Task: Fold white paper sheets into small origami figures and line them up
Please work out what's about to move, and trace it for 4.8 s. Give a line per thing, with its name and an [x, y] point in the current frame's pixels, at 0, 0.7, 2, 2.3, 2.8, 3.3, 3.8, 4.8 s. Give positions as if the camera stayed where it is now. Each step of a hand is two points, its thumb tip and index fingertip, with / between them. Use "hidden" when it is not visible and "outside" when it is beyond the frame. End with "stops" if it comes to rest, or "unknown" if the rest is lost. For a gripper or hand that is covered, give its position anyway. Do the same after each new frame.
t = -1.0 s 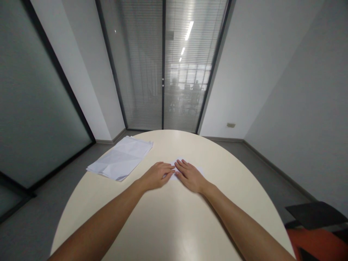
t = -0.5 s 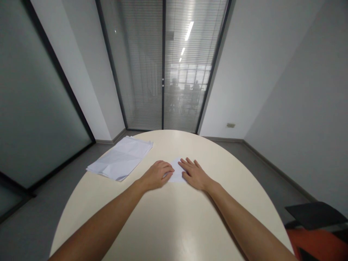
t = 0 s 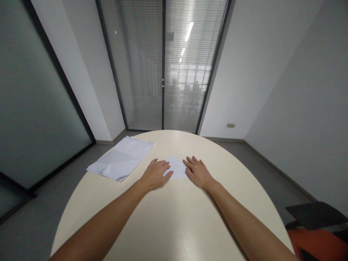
left hand: [172, 172]/[172, 168] [174, 176]/[170, 168] [171, 175]/[175, 169] [171, 175]/[176, 168] [171, 174]/[175, 168] [167, 168]/[168, 163] [159, 164]/[157, 154] [159, 165]/[162, 166]
right hand: [187, 169]/[183, 161] [187, 169]/[181, 168] [187, 167]/[184, 162] [185, 167]/[183, 165] stops

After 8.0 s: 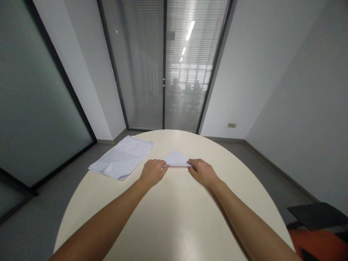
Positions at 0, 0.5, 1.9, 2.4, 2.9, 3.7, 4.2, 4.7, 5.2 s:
folded white paper: [176, 160] [177, 159] [179, 161] [179, 164] [176, 161] [172, 168] [172, 170] [173, 175] [174, 174]
left hand: [168, 165]/[165, 166] [163, 164]/[165, 162] [166, 167]/[171, 168] [172, 174]/[175, 171] [173, 171]/[171, 163] [170, 168]/[167, 158] [171, 170]/[169, 161] [174, 183]/[175, 171] [175, 181]/[177, 171]
right hand: [190, 167]/[187, 163] [192, 165]/[190, 158] [193, 162]/[191, 155] [179, 174]/[180, 163] [179, 177]/[178, 164] [179, 184]/[173, 180] [179, 181]/[173, 176] [181, 179]/[176, 174] [180, 179]/[176, 171]

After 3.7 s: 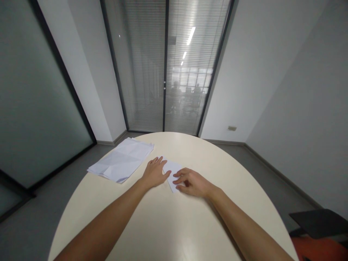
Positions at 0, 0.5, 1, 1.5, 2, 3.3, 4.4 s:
folded white paper: [172, 172] [172, 174] [173, 179] [174, 177] [176, 176] [178, 166] [178, 161]
left hand: [170, 171]/[167, 162] [170, 174]/[169, 164] [173, 187]/[175, 174] [175, 185]/[177, 175] [176, 189]/[178, 178] [169, 169]/[171, 169] [161, 166]/[162, 162]
right hand: [179, 188]/[173, 184] [179, 185]/[173, 180] [181, 183]/[176, 178] [180, 183]/[176, 175] [180, 183]/[176, 172] [188, 166]/[185, 165] [192, 166]/[191, 158]

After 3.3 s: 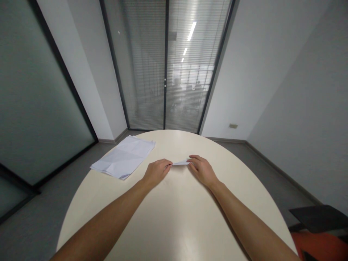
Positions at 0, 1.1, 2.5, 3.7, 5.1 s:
left hand: [171, 166]/[173, 165] [163, 162]/[163, 159] [165, 166]/[167, 163] [165, 165]/[167, 166] [164, 163]/[167, 162]
right hand: [190, 163]/[187, 162] [193, 162]/[193, 155] [193, 164]/[190, 164] [185, 170]/[189, 163] [197, 157]/[194, 154]

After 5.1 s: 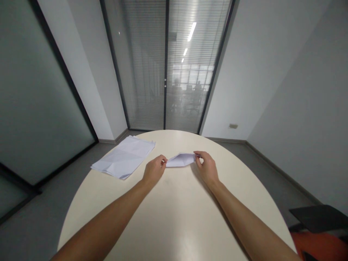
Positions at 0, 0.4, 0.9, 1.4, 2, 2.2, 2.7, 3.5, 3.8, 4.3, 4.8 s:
folded white paper: [181, 160] [179, 160] [178, 164] [178, 166] [180, 171] [179, 171] [181, 173] [177, 170] stops
left hand: [164, 163]/[167, 162] [168, 164]/[168, 164] [168, 165]/[169, 164] [175, 173]/[177, 166] [176, 179]/[180, 174] [176, 180]/[180, 175] [177, 183]/[182, 178] [175, 174]/[176, 172] [171, 171]/[174, 169] [173, 174]/[175, 168] [173, 175]/[176, 171]
right hand: [197, 157]/[194, 154] [190, 159]/[187, 156] [182, 172]/[176, 167] [182, 176]/[176, 167] [182, 176]/[179, 162] [182, 176]/[179, 164] [184, 175]/[180, 165] [182, 176]/[177, 172] [181, 180]/[175, 174] [180, 183]/[176, 173] [179, 182]/[176, 173]

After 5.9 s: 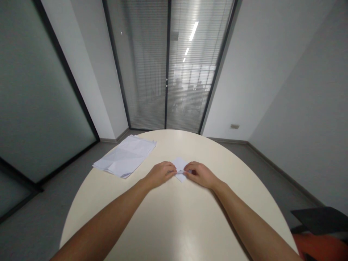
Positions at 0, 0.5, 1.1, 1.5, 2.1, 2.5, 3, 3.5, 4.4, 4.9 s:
left hand: [176, 173]/[178, 174] [174, 169]/[176, 170] [173, 166]/[176, 165] [171, 165]/[174, 159] [171, 167]/[175, 165] [172, 170]/[178, 169] [172, 173]/[178, 167] [172, 172]/[177, 165] [173, 172]/[178, 171] [172, 173]/[180, 174]
right hand: [184, 173]/[183, 174] [186, 170]/[184, 171] [187, 166]/[184, 165] [188, 166]/[181, 160] [187, 168]/[181, 164] [181, 174]/[176, 166] [181, 176]/[177, 171] [184, 172]/[180, 171] [186, 174]/[180, 174] [193, 175]/[188, 176]

